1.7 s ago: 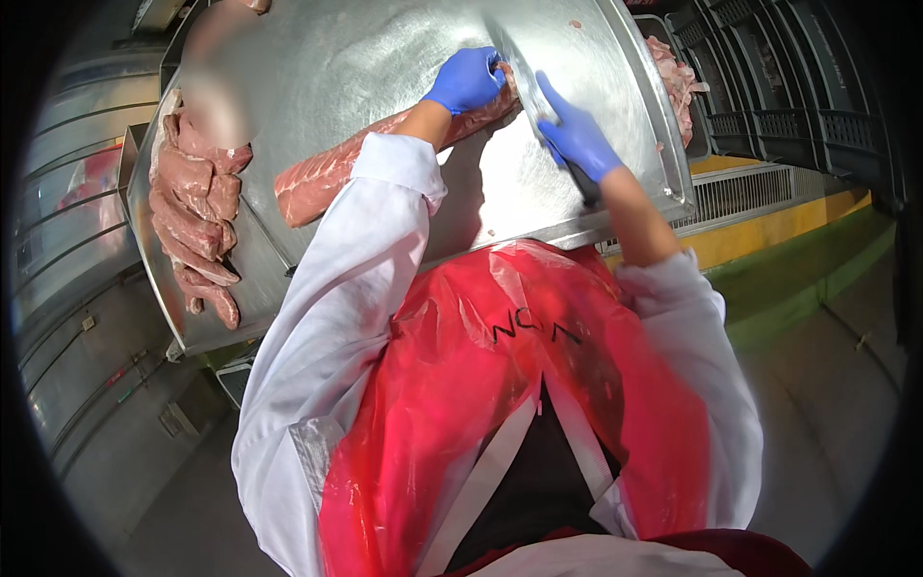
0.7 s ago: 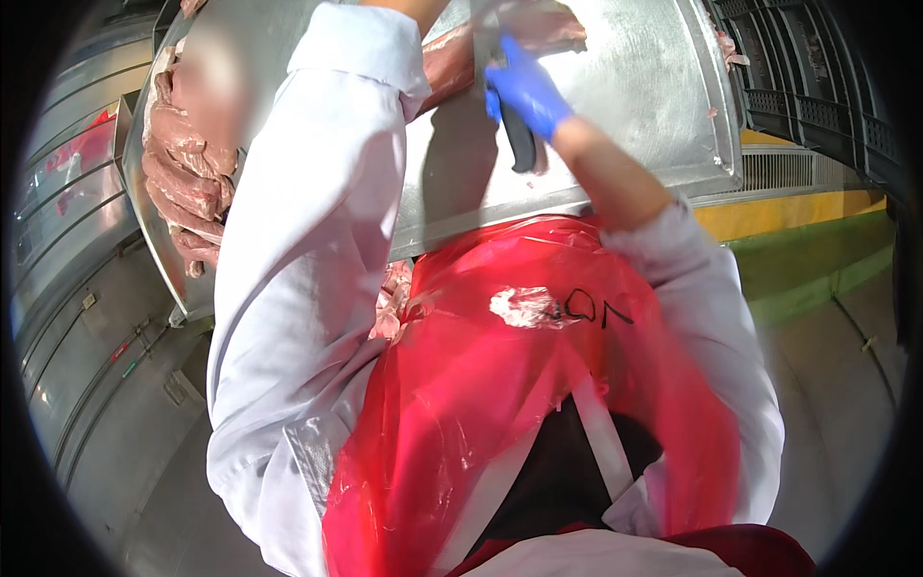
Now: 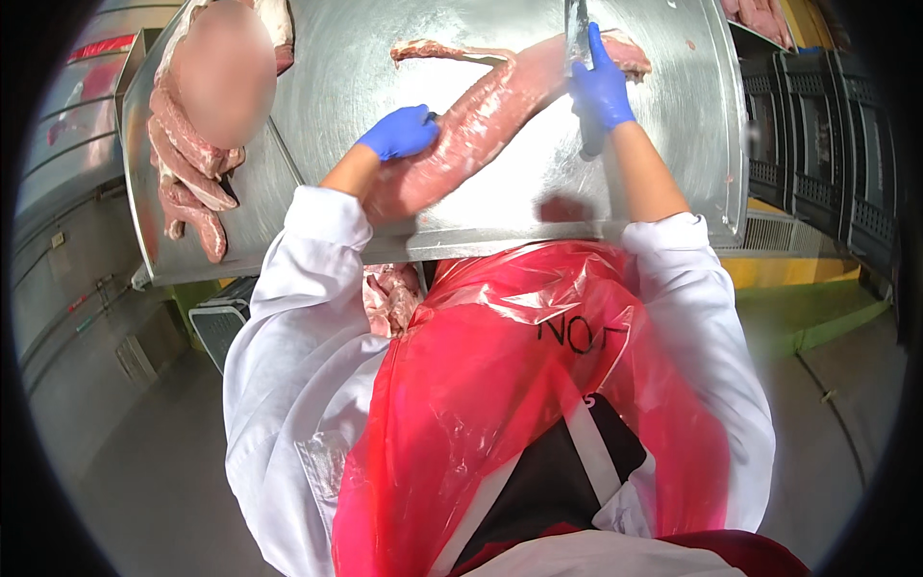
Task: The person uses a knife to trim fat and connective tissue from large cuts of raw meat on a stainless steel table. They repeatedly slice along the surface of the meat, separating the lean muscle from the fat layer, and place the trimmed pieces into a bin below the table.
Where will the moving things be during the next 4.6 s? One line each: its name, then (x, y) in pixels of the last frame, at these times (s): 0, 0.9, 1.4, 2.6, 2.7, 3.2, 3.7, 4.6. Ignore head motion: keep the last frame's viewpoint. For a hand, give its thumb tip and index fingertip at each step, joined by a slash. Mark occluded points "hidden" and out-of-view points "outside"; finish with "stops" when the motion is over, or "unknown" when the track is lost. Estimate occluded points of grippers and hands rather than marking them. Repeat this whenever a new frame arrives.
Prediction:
large knife with black handle: (580, 58) (566, 148) (536, 140) (497, 214) (495, 183) (475, 266) (390, 247) (597, 175)
long raw pork loin: (487, 118) (482, 131) (491, 130) (491, 116) (501, 113) (454, 168) (436, 181) (481, 131)
strip of meat trimming: (450, 52) (467, 59) (454, 63) (435, 159) (438, 165) (367, 213) (264, 309) hidden
left hand: (435, 117)/(430, 110) (467, 25)/(465, 16) (431, 11)/(426, 3) (439, 135)/(441, 108) (451, 143)/(457, 113) (330, 188)/(328, 171) (237, 359)/(214, 344) (498, 107)/(472, 88)
right hand: (574, 62)/(594, 25) (569, 149)/(538, 108) (543, 137)/(508, 98) (494, 213)/(480, 162) (472, 182)/(465, 139) (480, 279)/(464, 227) (389, 251)/(369, 210) (594, 198)/(608, 138)

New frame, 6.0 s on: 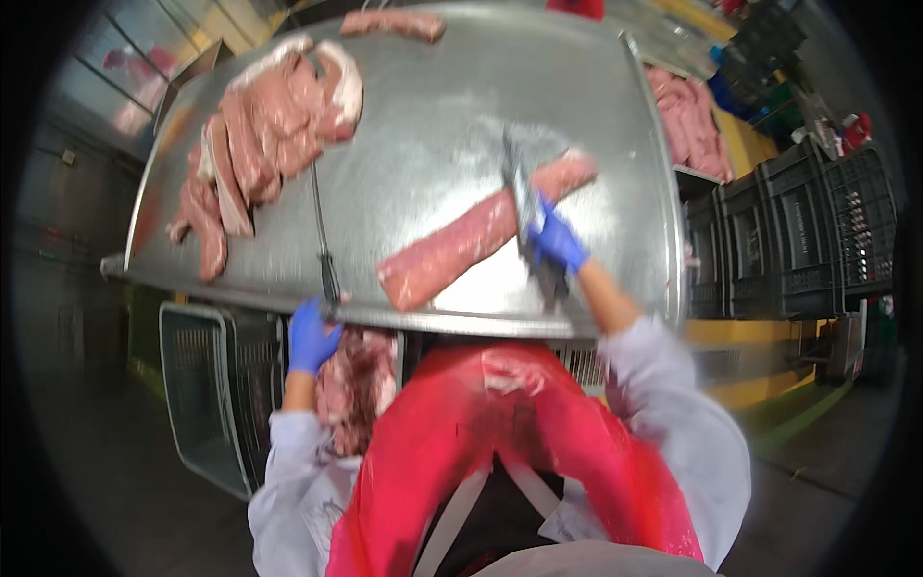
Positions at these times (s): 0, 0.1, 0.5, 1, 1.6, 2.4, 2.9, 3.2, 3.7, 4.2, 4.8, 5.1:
large knife with black handle: (528, 213) (540, 161) (557, 177) (555, 183) (466, 162) (582, 270) (620, 244) (648, 258) (627, 279) (605, 163) (599, 185) (616, 242)
long raw pork loin: (483, 228) (479, 229) (488, 219) (498, 208) (503, 205) (496, 204) (496, 204) (498, 209) (497, 184) (540, 239) (538, 251) (547, 236)
left hand: (338, 323)/(322, 300) (428, 301)/(402, 260) (419, 237)/(413, 203) (455, 217)/(441, 215) (462, 188)/(464, 197) (407, 222)/(413, 222) (399, 291)/(385, 273) (540, 261)/(560, 231) (499, 198)/(472, 171) (530, 296)/(516, 235) (499, 239)/(489, 206) (537, 158)/(524, 149)
right hand: (522, 215)/(533, 183) (532, 160)/(538, 128) (557, 186)/(559, 156) (558, 195)/(551, 160) (472, 172)/(455, 137) (592, 279)/(573, 242) (620, 261)/(628, 222) (646, 276)/(658, 240) (623, 285)/(624, 269) (595, 170)/(598, 163) (594, 189)/(601, 170) (617, 248)/(621, 215)

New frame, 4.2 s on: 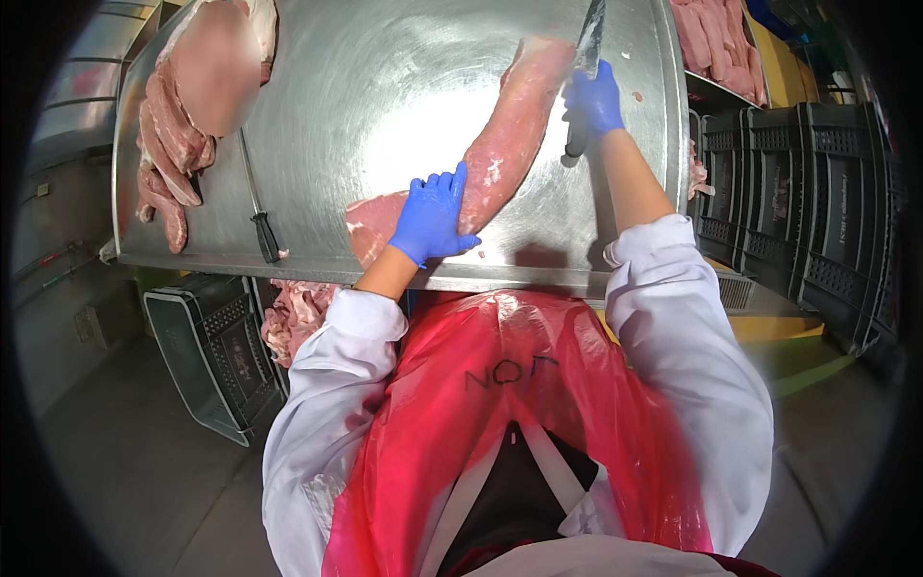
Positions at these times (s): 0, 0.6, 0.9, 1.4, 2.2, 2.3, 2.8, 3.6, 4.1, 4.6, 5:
large knife with black handle: (586, 65) (572, 95) (582, 184) (538, 76) (576, 128) (562, 172) (539, 195) (647, 222) (649, 262) (649, 241) (637, 197)
long raw pork loin: (490, 166) (481, 188) (488, 171) (495, 173) (498, 171) (494, 167) (469, 187) (494, 164) (451, 136) (457, 120) (467, 114)
strip of meat trimming: hidden hidden hidden hidden (550, 64) (528, 57) (232, 218) hidden hidden hidden hidden
left hand: (476, 239)/(456, 165) (426, 179)/(415, 136) (480, 65)/(467, 53) (519, 56)/(513, 64) (569, 35)/(564, 39) (549, 21)/(549, 25) (187, 262)/(188, 235) (472, 193)/(467, 167) (417, 146)/(403, 114) (541, 131)/(537, 106) (558, 106)/(544, 98)
right hand: (571, 73)/(577, 64) (563, 102)/(577, 74) (581, 194)/(594, 144) (536, 85)/(553, 52) (559, 114)/(558, 75) (566, 175)/(558, 126) (551, 211)/(536, 165) (645, 247)/(661, 202) (648, 274)/(666, 241) (646, 258)/(662, 221) (632, 214)/(650, 178)

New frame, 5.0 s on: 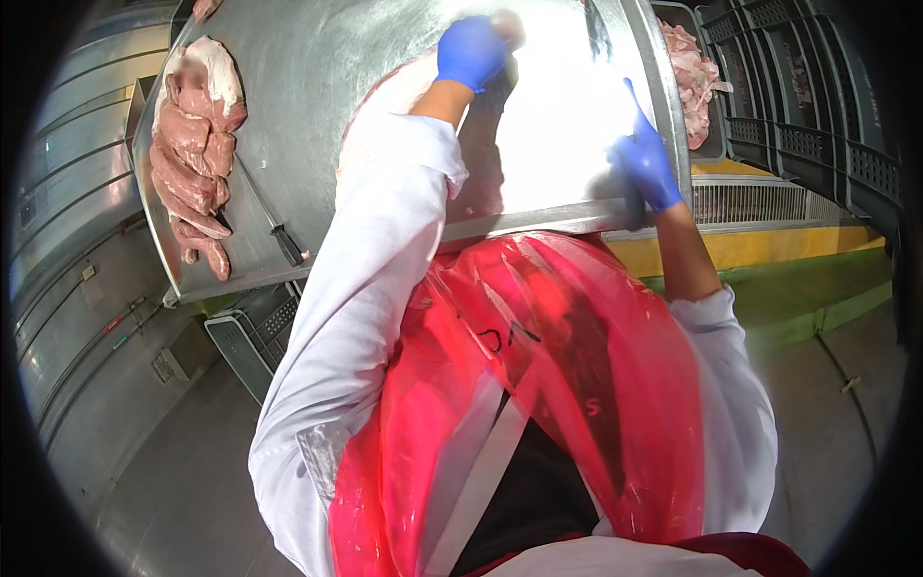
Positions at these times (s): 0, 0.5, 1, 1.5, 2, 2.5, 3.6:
large knife with black handle: (614, 108) (537, 94) (520, 97) (505, 64) (504, 150) (474, 28) (438, 108)
long raw pork loin: (408, 84) (405, 84) (405, 91) (431, 88) (407, 96) (382, 115) (333, 141)
strip of fatty meat trimming: hidden hidden hidden hidden (416, 58) (396, 90) (385, 81)
left hand: (500, 40)/(485, 37) (474, 33)/(466, 35) (467, 20)/(463, 29) outside/(466, 6) (398, 3)/(398, 1) (385, 131)/(366, 101) (437, 30)/(419, 26)
right hand: (612, 129)/(625, 83) (534, 103)/(534, 59) (506, 88)/(508, 42) (482, 66)/(477, 22) (499, 138)/(490, 86) (467, 27)/(471, 5) (435, 126)/(433, 111)

